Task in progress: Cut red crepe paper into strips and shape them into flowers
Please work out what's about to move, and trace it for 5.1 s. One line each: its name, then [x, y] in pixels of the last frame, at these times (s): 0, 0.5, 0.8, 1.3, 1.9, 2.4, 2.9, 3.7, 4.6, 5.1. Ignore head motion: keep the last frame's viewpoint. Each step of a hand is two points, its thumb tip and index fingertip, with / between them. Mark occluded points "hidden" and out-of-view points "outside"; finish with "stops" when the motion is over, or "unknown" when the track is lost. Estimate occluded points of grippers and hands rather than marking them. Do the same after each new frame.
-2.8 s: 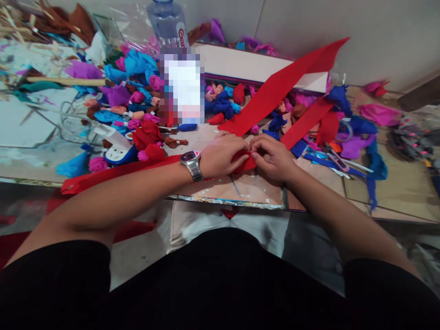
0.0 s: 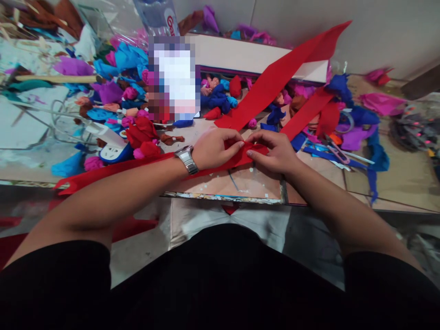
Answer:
left hand: [244, 144]/[243, 145] [245, 149]/[243, 149] [244, 149]/[243, 153] [238, 149]/[243, 149] [242, 152]/[245, 155] [237, 151]/[245, 155] [232, 146]/[243, 148] [239, 148]/[245, 146] [241, 149]/[240, 153] [240, 150]/[240, 154]

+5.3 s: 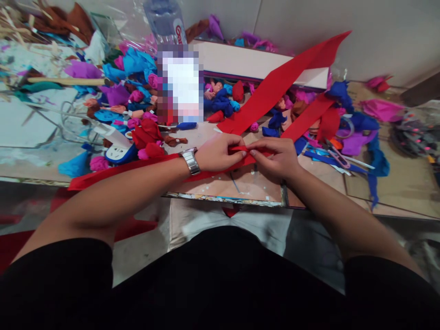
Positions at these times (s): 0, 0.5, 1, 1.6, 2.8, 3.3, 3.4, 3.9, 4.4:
left hand: [244, 154]/[241, 157] [246, 149]/[245, 153] [245, 151]/[248, 146] [239, 150]/[246, 147] [244, 148]/[244, 153] stops

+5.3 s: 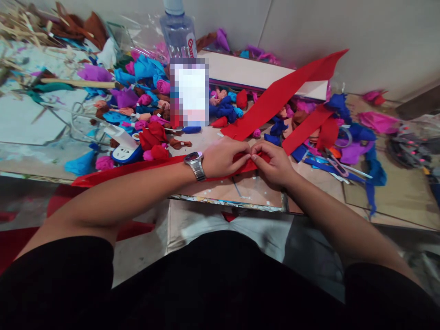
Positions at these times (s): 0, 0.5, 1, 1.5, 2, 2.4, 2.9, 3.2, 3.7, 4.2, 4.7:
left hand: [252, 158]/[249, 159] [252, 158]/[249, 158] [248, 151]/[246, 156] [251, 157]/[249, 156] [246, 154]/[246, 156] [246, 155]/[247, 158] [236, 144]/[241, 148] [242, 158]/[245, 159] [239, 157]/[244, 159] [239, 154]/[244, 158] [245, 157]/[244, 159]

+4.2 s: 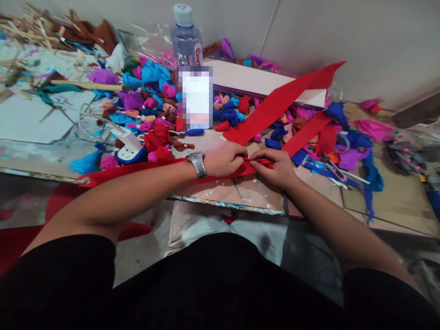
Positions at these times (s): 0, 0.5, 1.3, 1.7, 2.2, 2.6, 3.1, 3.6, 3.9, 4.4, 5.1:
left hand: [241, 157]/[245, 161] [247, 160]/[246, 162] [248, 159]/[245, 161] [248, 159]/[245, 163] [251, 160]/[246, 164] [251, 161]/[245, 163] [252, 161]/[246, 162] [249, 161]/[247, 162] stops

